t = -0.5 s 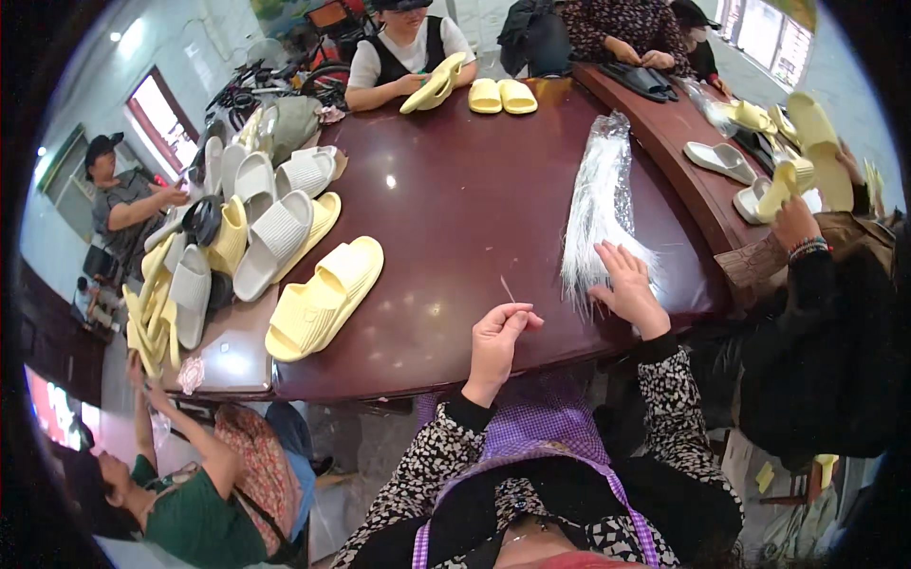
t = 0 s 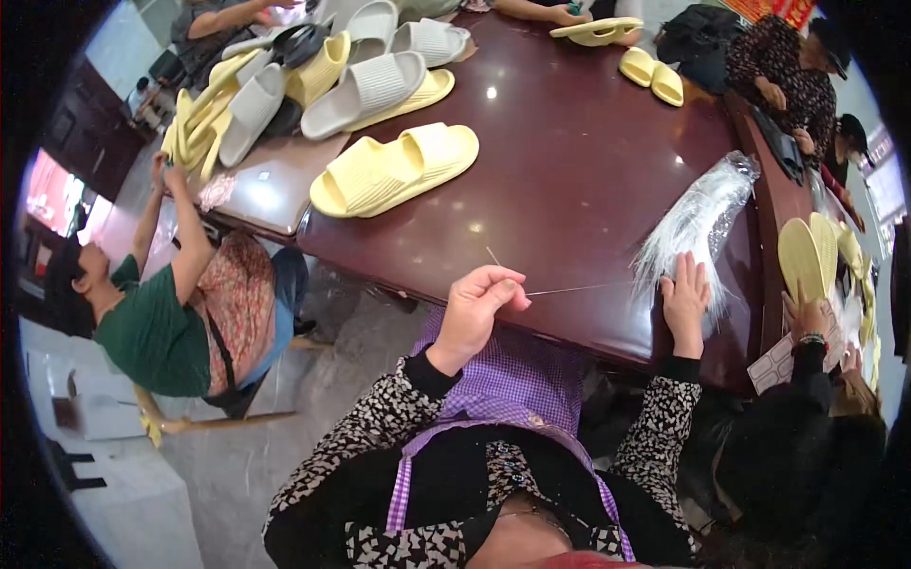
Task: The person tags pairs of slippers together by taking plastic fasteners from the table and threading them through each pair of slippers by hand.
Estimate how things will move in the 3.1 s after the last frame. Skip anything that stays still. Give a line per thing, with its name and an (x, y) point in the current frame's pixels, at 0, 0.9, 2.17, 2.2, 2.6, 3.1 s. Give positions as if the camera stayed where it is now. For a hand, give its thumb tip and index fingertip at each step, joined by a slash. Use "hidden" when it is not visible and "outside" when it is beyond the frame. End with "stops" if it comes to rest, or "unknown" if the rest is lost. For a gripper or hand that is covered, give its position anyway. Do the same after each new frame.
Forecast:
thin plastic fastener: (544, 293) (515, 295) (603, 185) (604, 185) (615, 252) hidden
yellow slipper: (376, 176) (376, 176) (464, 199) (465, 200) (456, 191) (468, 236)
yellow slipper: (430, 156) (430, 156) (518, 196) (519, 198) (542, 194) (596, 261)
left hand: (511, 285)/(521, 280) (485, 270)/(498, 265) (409, 229)/(421, 217) (410, 230)/(422, 218) (391, 217)/(401, 207) (425, 189)/(431, 178)
right hand: (663, 278)/(682, 256) (549, 286)/(541, 254) (590, 186)/(578, 195) (587, 187)/(577, 197) (626, 177)/(615, 185) (663, 196)/(653, 197)

